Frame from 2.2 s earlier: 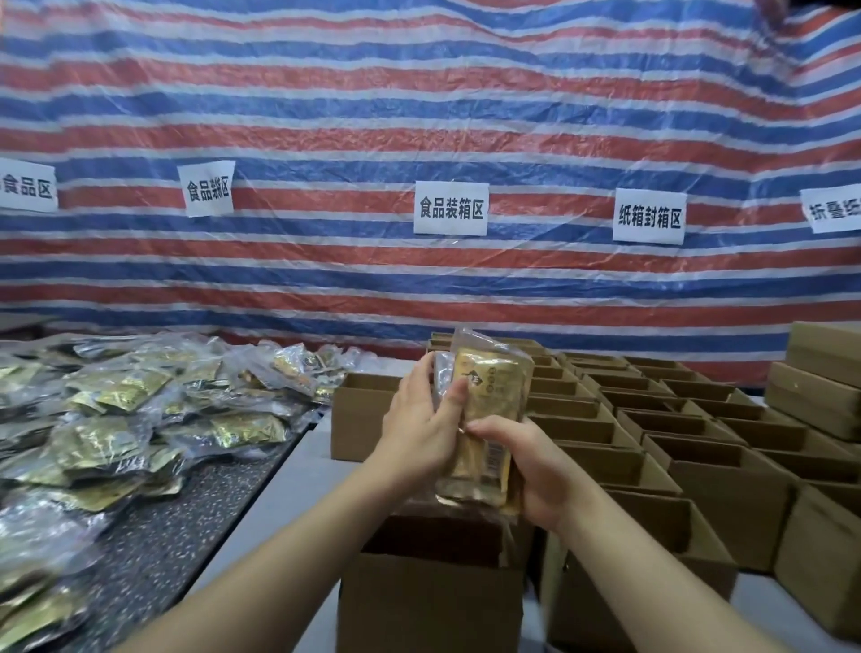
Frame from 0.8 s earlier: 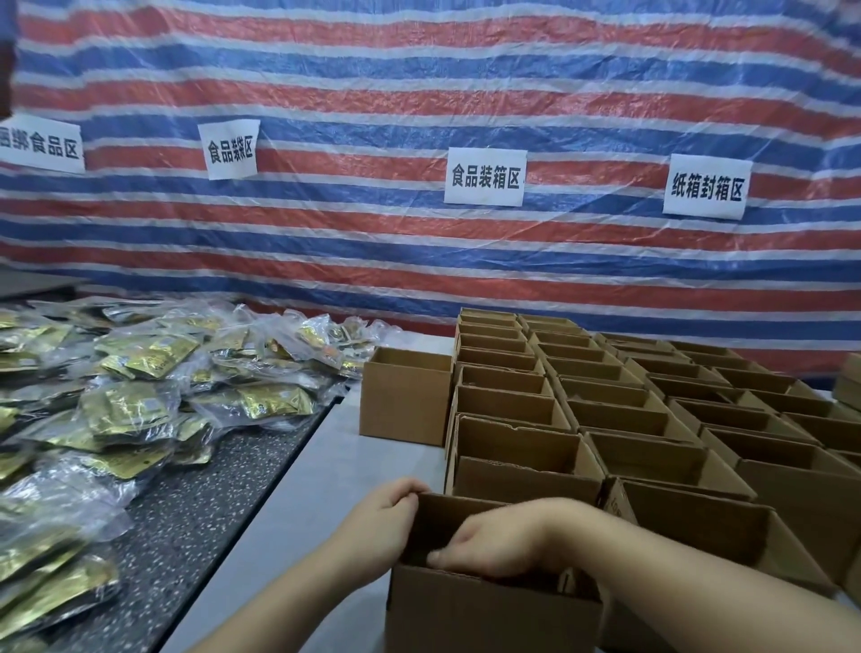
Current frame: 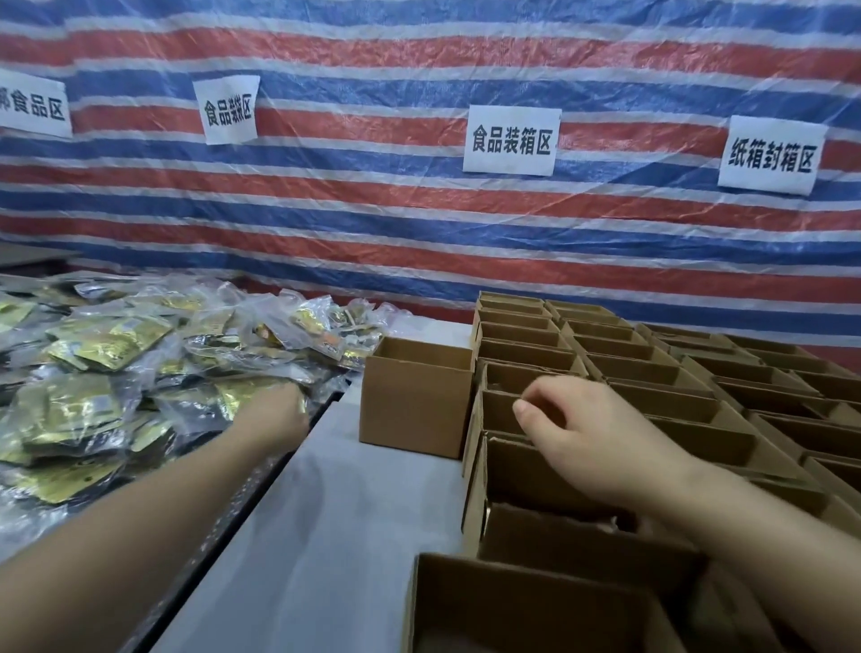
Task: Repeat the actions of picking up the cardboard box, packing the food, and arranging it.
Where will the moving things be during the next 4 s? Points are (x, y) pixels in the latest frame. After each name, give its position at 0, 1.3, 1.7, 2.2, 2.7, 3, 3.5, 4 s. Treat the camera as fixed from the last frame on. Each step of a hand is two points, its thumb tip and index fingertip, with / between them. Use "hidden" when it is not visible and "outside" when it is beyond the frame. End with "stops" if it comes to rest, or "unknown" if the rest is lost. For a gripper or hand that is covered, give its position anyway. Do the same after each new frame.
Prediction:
open cardboard box: (538, 613) (538, 613) (538, 613) (538, 613) outside outside outside outside
clear bag of gold food packets: (239, 400) (295, 525) (420, 321) (762, 440) (612, 563) outside outside outside
left hand: (306, 410)/(297, 402) (321, 541)/(290, 522) (477, 305)/(445, 312) (680, 253)/(619, 296) (435, 547)/(452, 585) (428, 546)/(450, 597) (431, 536)/(450, 586) (436, 538)/(450, 595)
right hand: (506, 402)/(507, 410) (541, 453)/(526, 441) (554, 363)/(534, 372) (688, 367)/(605, 328) (561, 598)/(534, 496) outside outside outside

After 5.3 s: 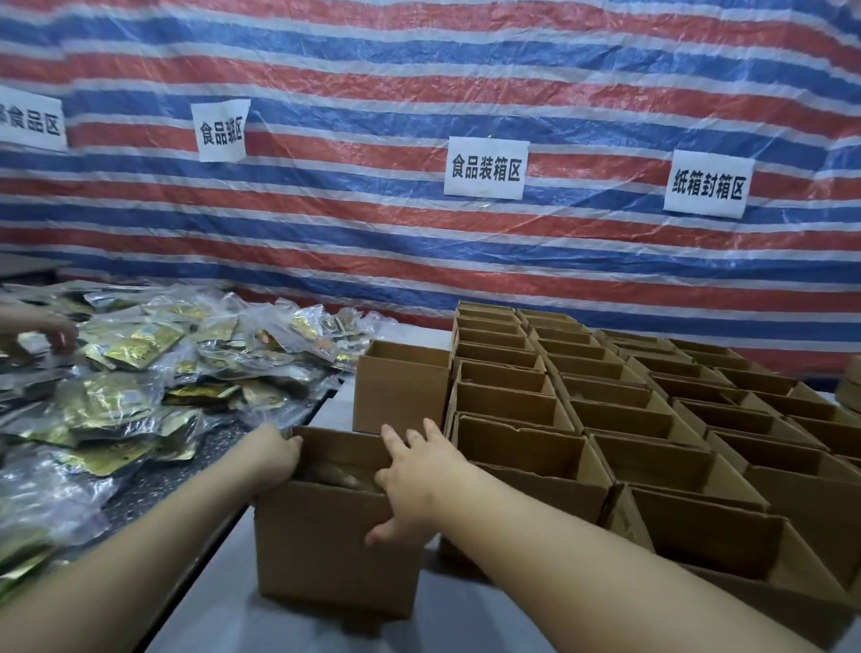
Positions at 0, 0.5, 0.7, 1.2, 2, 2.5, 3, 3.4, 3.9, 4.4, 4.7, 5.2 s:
open cardboard box: (343, 525) (387, 427) (387, 415) (395, 409) stops
open cardboard box: hidden hidden hidden hidden outside outside outside outside outside (512, 621) (495, 580) (495, 580)
left hand: (296, 433)/(282, 454) (356, 369)/(348, 382) (358, 360)/(349, 365) (378, 342)/(353, 339) outside/(857, 494) outside outside outside/(750, 625) (450, 535)/(452, 500) (429, 455)/(430, 439) (284, 418)/(286, 403) (264, 406)/(275, 402)
right hand: (368, 531)/(378, 468) (410, 430)/(416, 381) (409, 417)/(416, 375) (407, 405)/(422, 370) outside outside outside outside/(745, 626) (465, 540)/(463, 533) (470, 521)/(477, 501) (455, 396)/(459, 384) (436, 366)/(436, 357)

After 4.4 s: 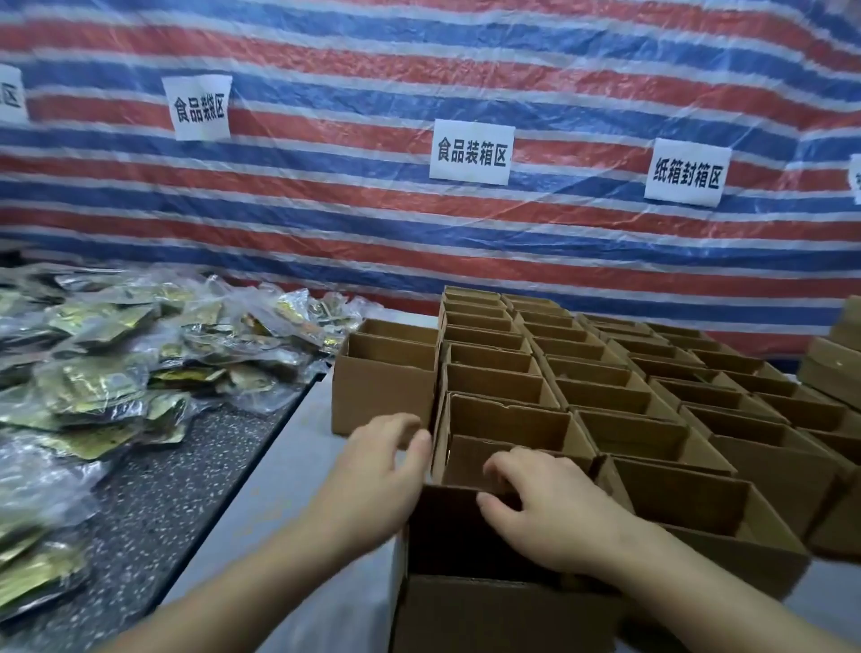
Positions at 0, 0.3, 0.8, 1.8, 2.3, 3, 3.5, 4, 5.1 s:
open cardboard box: (504, 582) (489, 545) (489, 545) (489, 545) (489, 545) (493, 594) (499, 598) (490, 593) (503, 543)
clear bag of gold food packets: (256, 388) (272, 376) (261, 375) (508, 271) (563, 376) (432, 560) hidden hidden hidden
left hand: (426, 427)/(426, 413) (275, 398)/(277, 384) (253, 388)/(263, 385) (473, 230)/(480, 250) (445, 440)/(452, 457) (422, 470)/(433, 503) (427, 467)/(432, 502) (421, 465)/(426, 499) (198, 413)/(193, 400)
right hand: (466, 489)/(471, 471) (449, 372)/(452, 361) (428, 345)/(429, 336) (474, 339)/(521, 228) (533, 391)/(543, 330) (471, 596)/(464, 597) unknown

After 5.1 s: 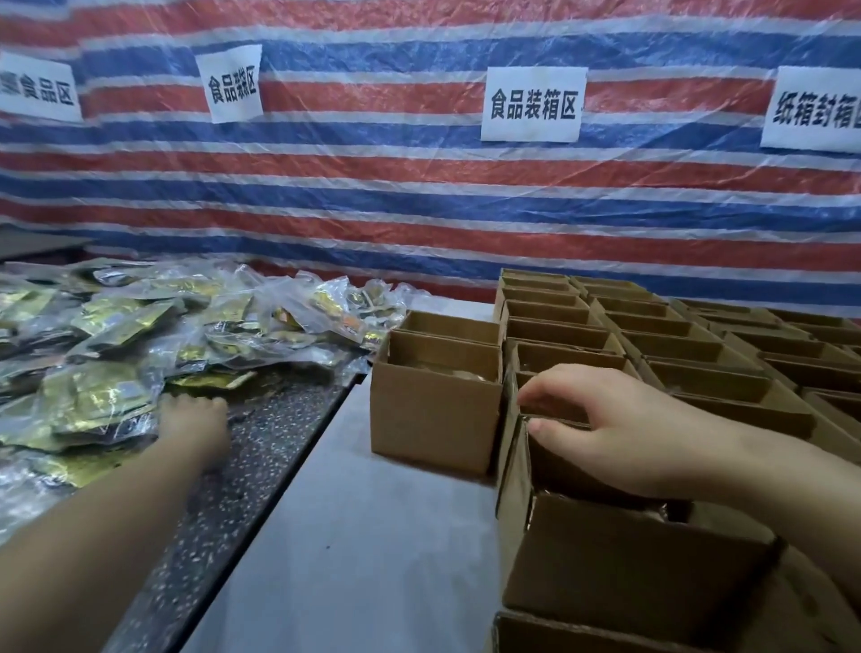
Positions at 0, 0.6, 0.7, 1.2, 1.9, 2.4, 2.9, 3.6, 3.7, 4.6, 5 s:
open cardboard box: (592, 637) (592, 637) (592, 637) (592, 637) (592, 637) (592, 637) outside outside outside outside outside
clear bag of snack packets: (222, 408) (229, 483) (204, 490) (193, 505) outside outside outside outside outside outside outside
left hand: (217, 428)/(214, 410) (263, 439)/(250, 462) (293, 487)/(259, 491) (244, 526)/(241, 516) outside (616, 590)/(622, 591) (515, 640)/(544, 621) (545, 582)/(556, 627) (548, 577)/(558, 621) (587, 576)/(585, 611) (458, 627)/(462, 533)
right hand: (518, 416)/(499, 387) (488, 475)/(467, 453) (485, 494)/(466, 472) (503, 534)/(484, 504) (743, 345)/(670, 392) outside outside outside outside outside outside/(544, 647)

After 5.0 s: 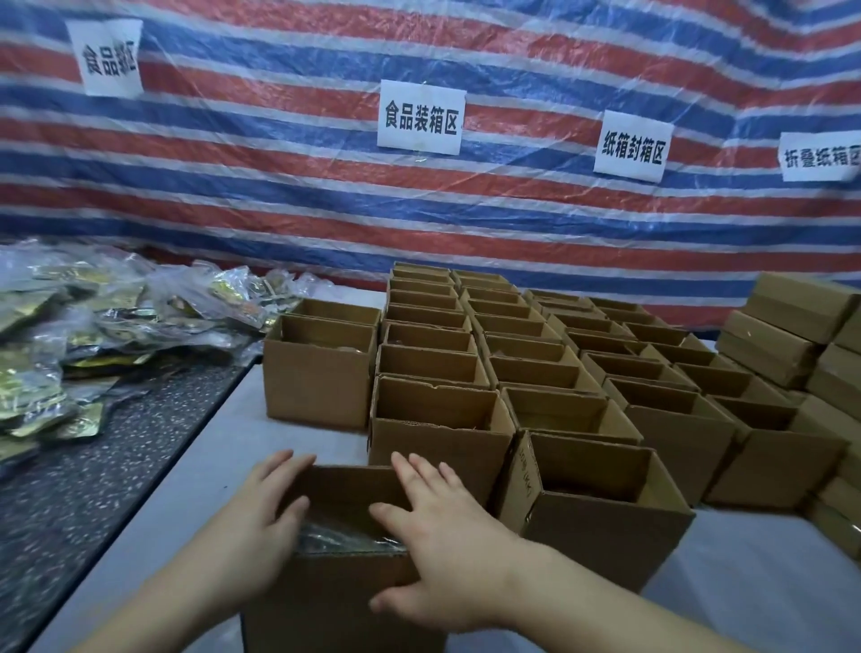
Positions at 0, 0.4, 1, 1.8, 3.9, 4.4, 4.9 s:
open cardboard box: (343, 565) (236, 518) (309, 402) (317, 388) (310, 391) stops
open cardboard box: hidden hidden hidden hidden (819, 611) (583, 611) (386, 577)
left hand: (305, 486)/(315, 439) (184, 434)/(220, 412) (261, 348)/(281, 322) (302, 314)/(294, 300) unknown
right hand: (371, 587)/(360, 495) (255, 527)/(282, 467) (318, 403)/(339, 365) (320, 367)/(341, 333) (813, 569)/(812, 578) (616, 597)/(595, 586) (397, 516)/(399, 495)

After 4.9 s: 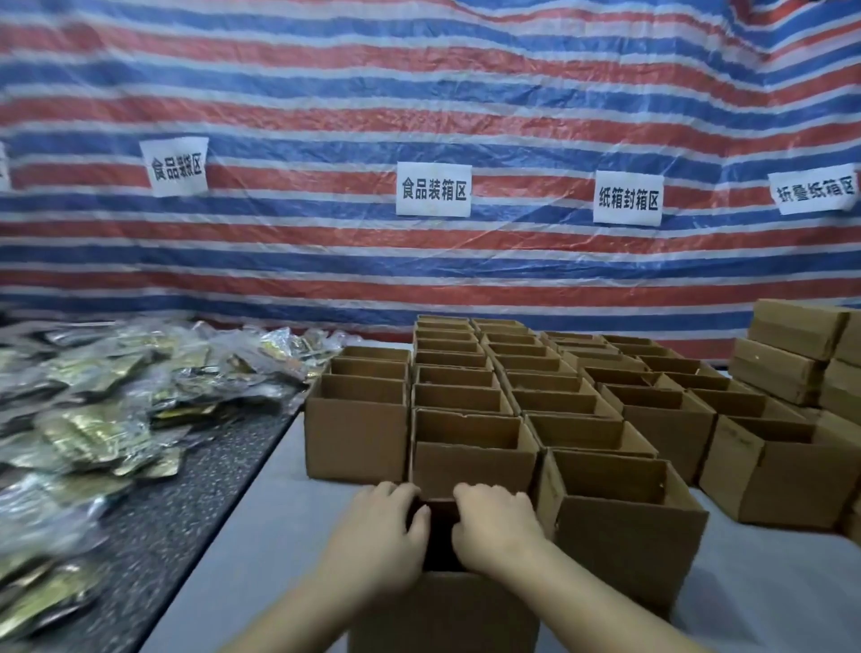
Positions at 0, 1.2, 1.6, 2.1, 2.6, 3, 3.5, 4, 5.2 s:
open cardboard box: (444, 586) (453, 528) stops
clear bag of black and gold packets: hidden (190, 423) (194, 430) (253, 435) (278, 403) (381, 365) (484, 376) (488, 355) (506, 377)
left hand: (428, 499)/(424, 494) (215, 436)/(208, 422) (182, 438)/(188, 445) (260, 421)/(257, 435) (258, 316)/(260, 330) (362, 241)/(370, 262) (481, 265)/(493, 281) (484, 311)/(491, 338) (450, 325)/(455, 355)
right hand: (450, 525)/(450, 508) (365, 386)/(365, 385) (354, 393)/(357, 397) (360, 401)/(365, 408) (340, 407)/(350, 359) (391, 370)/(406, 335) (463, 380)/(481, 349) (486, 342)/(488, 331) (490, 375)/(490, 348)

